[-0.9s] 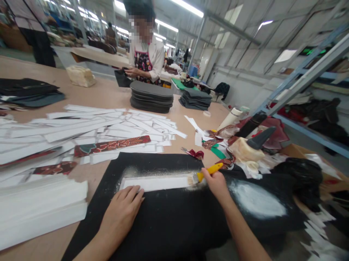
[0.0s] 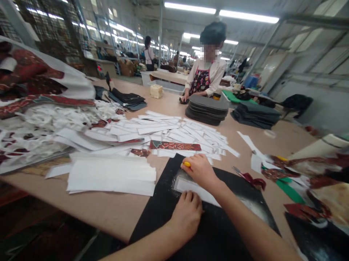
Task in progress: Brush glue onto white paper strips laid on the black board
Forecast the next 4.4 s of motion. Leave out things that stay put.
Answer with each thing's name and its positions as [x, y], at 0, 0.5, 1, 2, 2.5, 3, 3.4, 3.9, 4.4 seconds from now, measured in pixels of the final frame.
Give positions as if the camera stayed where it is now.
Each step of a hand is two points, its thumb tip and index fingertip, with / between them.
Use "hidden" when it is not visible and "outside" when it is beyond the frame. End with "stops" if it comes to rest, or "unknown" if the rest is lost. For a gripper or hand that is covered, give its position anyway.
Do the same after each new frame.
yellow-handled glue brush: [188, 165] [215, 176] [296, 206] [254, 215] [253, 210] [252, 205] [252, 207] [247, 206] [194, 174]
red patterned fabric strip with pale back: [197, 186] [197, 186] [197, 186] [146, 126] [118, 93] hidden hidden hidden hidden
left hand: [202, 210]/[201, 201] [202, 209]/[202, 200] [209, 204]/[207, 204] unknown
right hand: [180, 170]/[182, 171] [206, 172]/[210, 176] [280, 199]/[285, 209] [253, 218]/[244, 207] unknown

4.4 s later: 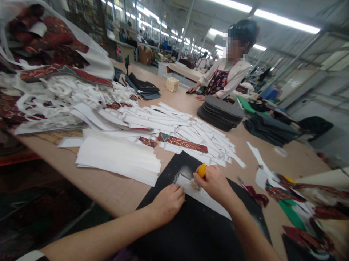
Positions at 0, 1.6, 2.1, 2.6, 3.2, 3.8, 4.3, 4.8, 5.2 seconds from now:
yellow-handled glue brush: [200, 175] hidden [163, 173] [152, 176] [159, 173] hidden hidden [155, 177] [239, 201]
white paper strip: hidden hidden hidden hidden hidden hidden hidden outside [237, 206]

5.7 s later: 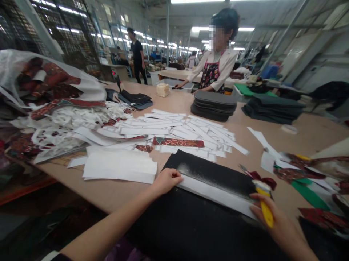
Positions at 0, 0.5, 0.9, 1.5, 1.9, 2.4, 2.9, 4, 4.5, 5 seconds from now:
yellow-handled glue brush: [265, 204] [255, 198] [257, 199] [258, 199] [252, 195] [241, 200] [285, 205] [210, 178] [273, 209] [277, 208]
white paper strip: [214, 194] [212, 193] [211, 193] [208, 191] stops
left hand: [183, 177]/[179, 180] [179, 180]/[177, 182] [179, 180]/[177, 182] [179, 180]/[175, 183] [178, 178]/[177, 179] [185, 194]/[193, 190] [187, 196]/[195, 191] [195, 206]/[201, 198] [233, 208]/[232, 210] [231, 210]/[230, 212]
right hand: [253, 205]/[252, 198] [243, 203]/[244, 197] [244, 203]/[243, 196] [255, 207]/[247, 194] [256, 205]/[246, 193] [245, 195]/[239, 196] [271, 198]/[267, 199] [209, 175]/[210, 177] [272, 203]/[272, 209] [272, 201]/[274, 205]

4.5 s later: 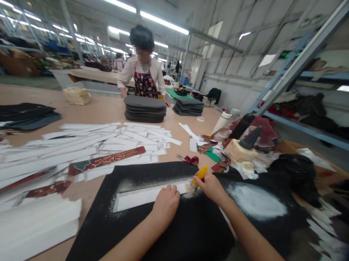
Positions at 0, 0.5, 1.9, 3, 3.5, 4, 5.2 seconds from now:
yellow-handled glue brush: [197, 179] [199, 177] [187, 179] [184, 180] [184, 180] [184, 179] [189, 179]
white paper strip: [153, 196] [153, 196] [143, 198] hidden hidden hidden hidden
red patterned fabric strip with pale back: [153, 189] [153, 189] [146, 192] [22, 146] outside hidden hidden
red patterned fabric strip with pale back: hidden hidden hidden [146, 189] [146, 189] [146, 189] [156, 194]
left hand: [176, 196]/[177, 197] [175, 198]/[176, 200] [176, 182]/[173, 172] unknown
right hand: [196, 176]/[197, 180] [196, 174]/[199, 176] [184, 184]/[182, 180] [176, 191]/[176, 182] unknown

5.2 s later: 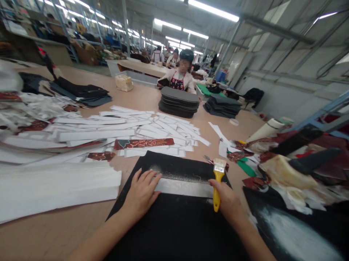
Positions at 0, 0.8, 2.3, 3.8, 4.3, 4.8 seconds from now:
yellow-handled glue brush: [218, 184] [229, 159] [212, 180] [211, 183] [209, 184] [200, 179]
red patterned fabric strip with pale back: [183, 188] [178, 187] [174, 188] [181, 188] stops
red-handled scissors: [215, 163] [225, 160] [202, 182] [201, 186] [199, 187] [191, 183]
left hand: [157, 190]/[163, 177] [208, 183]/[199, 180] [198, 179]/[197, 182] [188, 181]/[187, 181] [184, 177]/[183, 179] [184, 177]/[183, 180]
right hand: [221, 189]/[212, 181] [227, 164]/[223, 157] [202, 184]/[207, 185] [201, 187]/[206, 186] [201, 188]/[206, 187] [190, 184]/[195, 182]

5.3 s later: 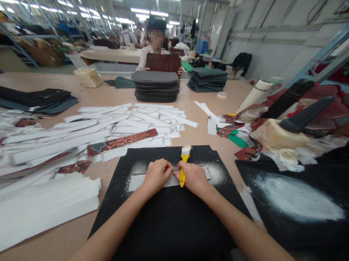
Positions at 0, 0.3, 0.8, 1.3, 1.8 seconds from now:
yellow-handled glue brush: [184, 165] [191, 161] [227, 135] [186, 178] [136, 172]
red-handled scissors: [177, 170] [181, 165] [221, 136] stops
left hand: [171, 168]/[171, 170] [168, 164]/[167, 167] [143, 169]/[146, 178] outside [133, 209]/[136, 205]
right hand: [175, 172]/[180, 170] [182, 168]/[187, 165] [219, 139]/[221, 136] [188, 183]/[178, 179] [130, 174]/[134, 173]

